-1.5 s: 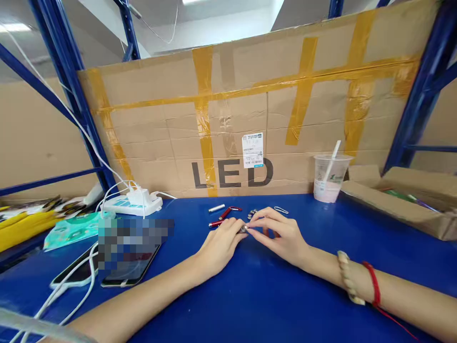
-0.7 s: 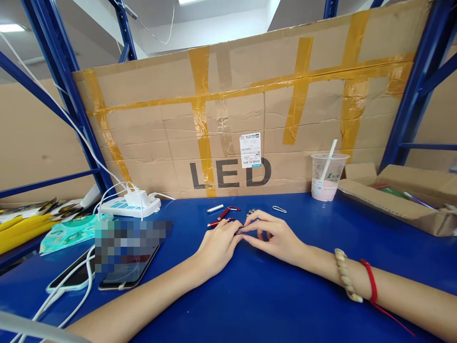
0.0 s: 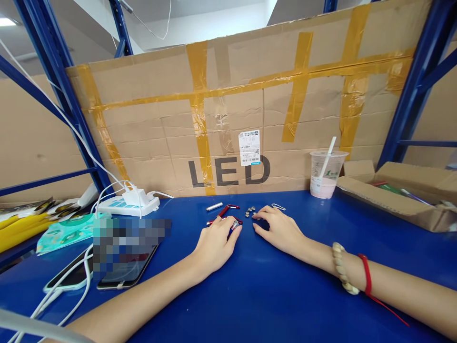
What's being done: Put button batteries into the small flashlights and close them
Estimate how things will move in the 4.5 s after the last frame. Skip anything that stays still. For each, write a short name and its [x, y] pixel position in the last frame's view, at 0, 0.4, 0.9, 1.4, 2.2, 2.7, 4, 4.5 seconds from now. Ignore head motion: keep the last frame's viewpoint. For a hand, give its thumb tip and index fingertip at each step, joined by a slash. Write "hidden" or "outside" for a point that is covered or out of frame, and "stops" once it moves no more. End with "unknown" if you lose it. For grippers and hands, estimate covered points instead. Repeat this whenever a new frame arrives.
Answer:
right hand: [256, 223]/[253, 220] [253, 227]/[246, 225] [247, 235]/[243, 230] [250, 232]/[245, 228] [247, 231]/[250, 231] [253, 222]/[247, 221] [250, 218]/[248, 217] [252, 227]/[252, 204]

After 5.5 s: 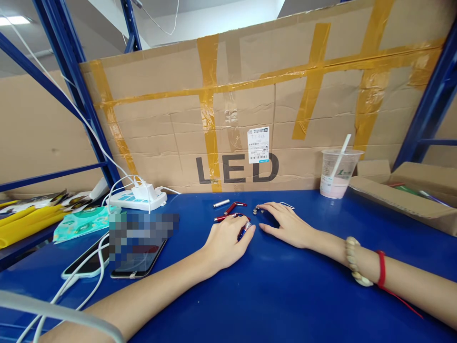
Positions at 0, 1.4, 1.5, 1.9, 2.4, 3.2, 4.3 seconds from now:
right hand: [259, 224]/[255, 209] [259, 218]/[256, 206] [260, 216]/[256, 206] [267, 214]/[261, 209] [266, 214]/[262, 212] [266, 214]/[263, 209] [261, 219]/[267, 219]

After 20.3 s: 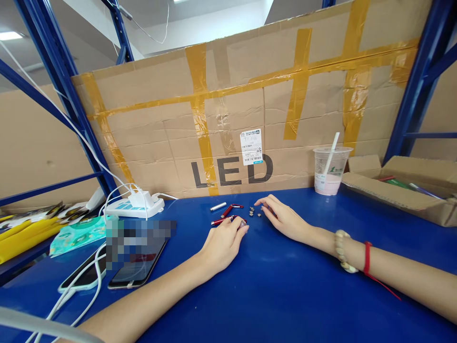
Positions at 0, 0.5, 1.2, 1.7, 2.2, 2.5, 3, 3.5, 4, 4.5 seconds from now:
small blue flashlight: [241, 225] [242, 224] [242, 228] [244, 229] [244, 232] [244, 232] [247, 236] [248, 237] [243, 227] [251, 219]
silver button battery: [259, 214] [259, 214] [252, 221] [252, 228] [251, 229] [253, 230] [255, 234] [257, 237] hidden hidden
left hand: [245, 224]/[245, 233] [247, 226]/[246, 233] [250, 230]/[249, 231] [251, 231]/[252, 232] [251, 232]/[251, 238] [252, 232]/[251, 241] [254, 237]/[256, 240] [255, 240]/[257, 244] [250, 228]/[249, 222] [249, 223]/[251, 206]
right hand: [264, 207]/[255, 206] [263, 208]/[255, 207] [251, 220]/[253, 211] [251, 228]/[251, 219] [250, 230]/[250, 226] [250, 230]/[253, 233] [253, 237]/[257, 239] [255, 240]/[258, 241] [248, 222]/[244, 225] [249, 212]/[245, 218]

